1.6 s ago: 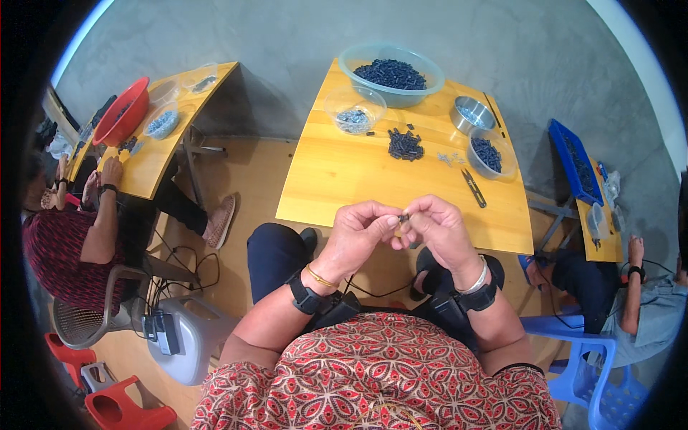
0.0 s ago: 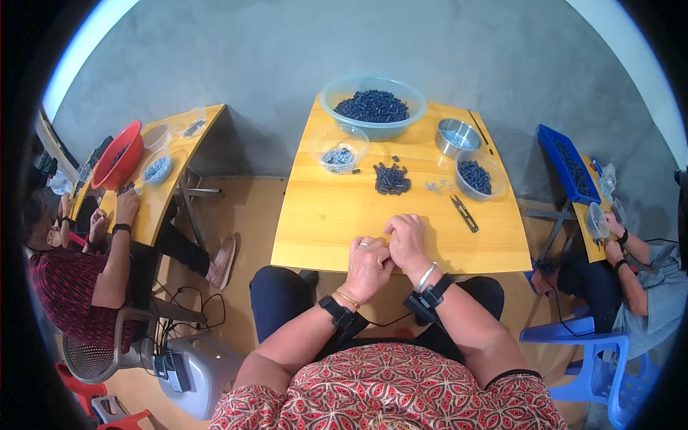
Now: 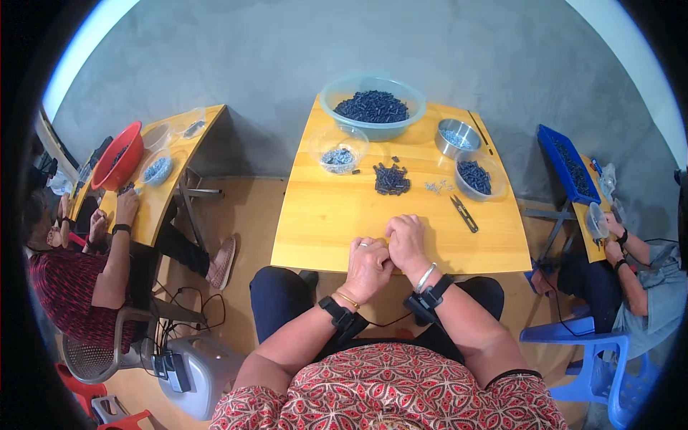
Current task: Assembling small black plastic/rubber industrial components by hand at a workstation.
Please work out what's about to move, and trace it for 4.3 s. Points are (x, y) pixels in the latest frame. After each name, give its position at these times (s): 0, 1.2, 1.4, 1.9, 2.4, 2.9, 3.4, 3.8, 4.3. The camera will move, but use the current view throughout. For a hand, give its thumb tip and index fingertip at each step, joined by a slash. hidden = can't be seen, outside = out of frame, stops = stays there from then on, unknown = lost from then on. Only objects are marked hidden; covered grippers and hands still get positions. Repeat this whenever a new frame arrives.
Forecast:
small black plastic connector: hidden (404, 248) (411, 256) (406, 265) (409, 264) hidden hidden hidden hidden
small black plastic housing: (356, 171) (356, 171) (356, 171) (356, 171) (356, 171) (356, 171) (356, 171) (356, 171) (359, 197)
left hand: (388, 262)/(386, 264) (389, 247)/(394, 253) (392, 259)/(398, 264) (392, 270)/(398, 269) (397, 273)/(400, 271) (386, 258)/(392, 261) (367, 224)/(374, 223) (362, 227)/(370, 223) (355, 220)/(364, 214)
right hand: (392, 234)/(388, 235) (405, 255)/(404, 245) (413, 262)/(411, 254) (416, 268)/(415, 262) (414, 265)/(411, 261) (462, 219)/(463, 213) (405, 178)/(407, 176) (367, 175)/(361, 169) (366, 208)/(367, 203)

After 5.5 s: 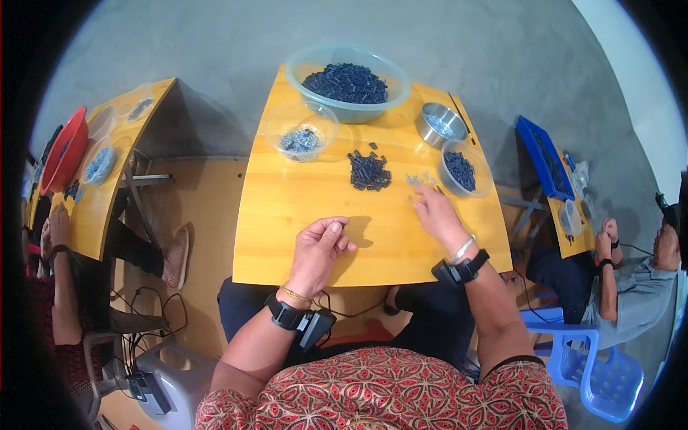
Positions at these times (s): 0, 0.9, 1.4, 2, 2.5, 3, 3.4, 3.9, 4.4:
tiny silver metal insert: hidden hidden (385, 216) (379, 213) (380, 210) (378, 214) (375, 211) (362, 223) (357, 227)
right hand: (418, 205)/(418, 196) (404, 199)/(408, 196) (390, 212)/(384, 212) (385, 214)/(379, 208) (383, 212)/(373, 207) (381, 215)/(373, 210) (381, 213)/(374, 207) (368, 223)/(363, 220) (361, 228)/(359, 224)

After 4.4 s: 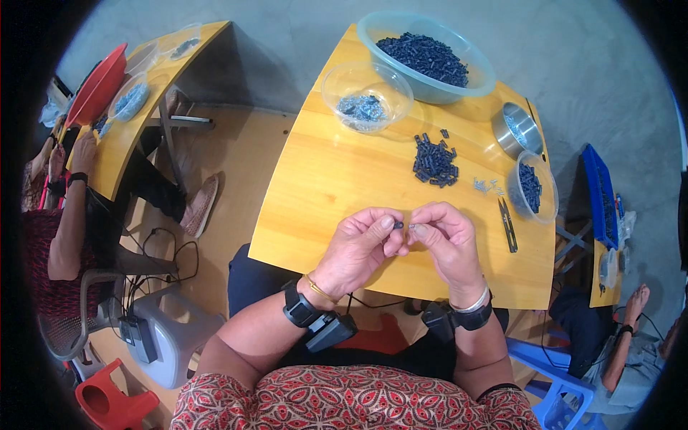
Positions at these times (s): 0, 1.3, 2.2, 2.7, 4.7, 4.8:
small black plastic housing: (398, 225) (404, 228) (402, 225) (402, 223) (406, 234) (407, 235)
small black plastic cap: hidden hidden hidden (446, 189) (412, 236) (411, 236)
left hand: (386, 218)/(401, 220) (395, 228)/(403, 225) (392, 222)/(400, 221) (393, 222)/(402, 220) (398, 228)/(405, 233) (398, 228)/(405, 233)
right hand: (416, 229)/(415, 223) (410, 234)/(412, 233) (457, 196)/(458, 192) (453, 198)/(454, 191) (417, 232)/(418, 237) (416, 233)/(417, 238)

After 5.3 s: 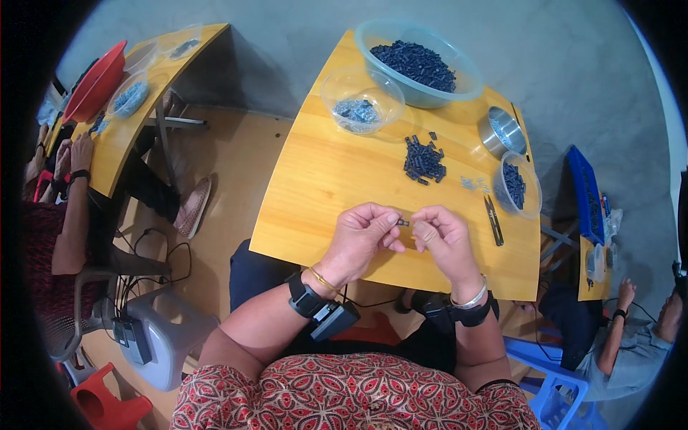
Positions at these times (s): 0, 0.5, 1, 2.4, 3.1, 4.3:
small black plastic housing: (401, 223) (412, 232) (419, 239) (418, 231) (452, 294) hidden
small black plastic cap: (407, 224) (416, 232) (423, 240) hidden (456, 291) hidden
left hand: (390, 217)/(397, 221) (405, 234)/(410, 230) (410, 244)/(409, 242) (410, 230)/(409, 237) (436, 302)/(436, 302) (391, 237)/(399, 236)
right hand: (417, 226)/(414, 223) (412, 240)/(411, 237) (432, 242)/(429, 241) (425, 250)/(430, 235) (471, 295)/(469, 286) (455, 183)/(457, 182)

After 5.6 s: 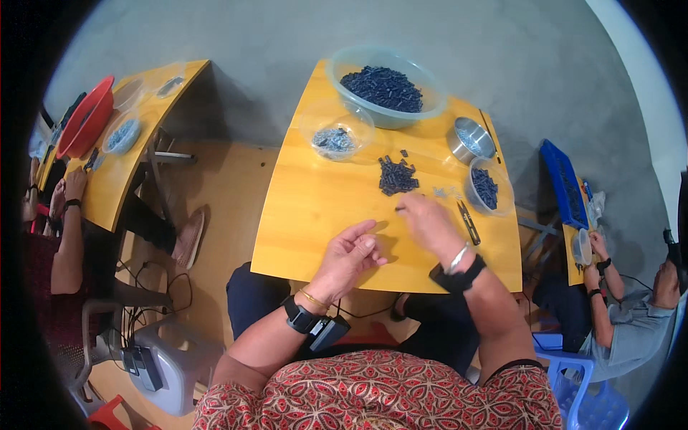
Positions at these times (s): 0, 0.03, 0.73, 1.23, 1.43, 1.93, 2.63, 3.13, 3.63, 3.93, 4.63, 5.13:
small black plastic housing: (400, 209) (396, 215) (374, 245) (374, 243) (373, 242) (374, 241) (371, 239) (374, 243) stops
left hand: (369, 241)/(375, 225) (369, 241)/(376, 227) (365, 245)/(375, 243) (366, 244)/(375, 241) (365, 242)/(375, 239) (366, 243)/(376, 238) (364, 244)/(370, 234) (374, 251)/(379, 241) stops
right hand: (401, 215)/(404, 209) (397, 222)/(400, 216) (450, 204)/(450, 202) (446, 212)/(447, 204) (442, 215)/(443, 208) (427, 214)/(429, 213) (391, 243)/(387, 240) (384, 247)/(381, 244) (390, 245)/(387, 242) stops

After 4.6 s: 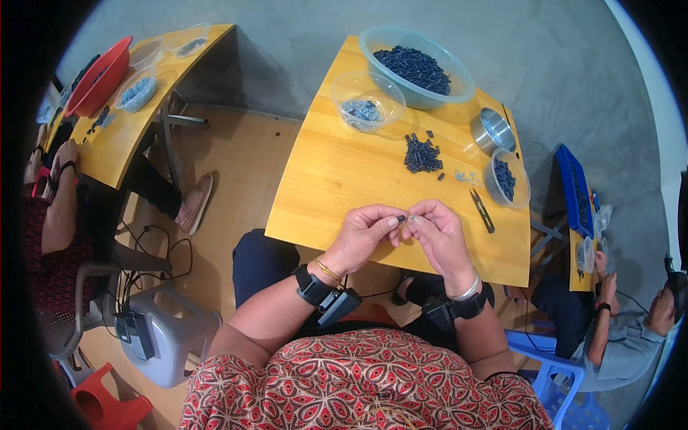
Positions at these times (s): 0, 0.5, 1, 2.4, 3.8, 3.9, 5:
right hand: (414, 220)/(412, 214) (409, 222)/(408, 216) (415, 220)/(414, 215) (414, 226)/(409, 221) (410, 225)/(412, 225) (410, 226)/(412, 226) (452, 176)/(452, 174)

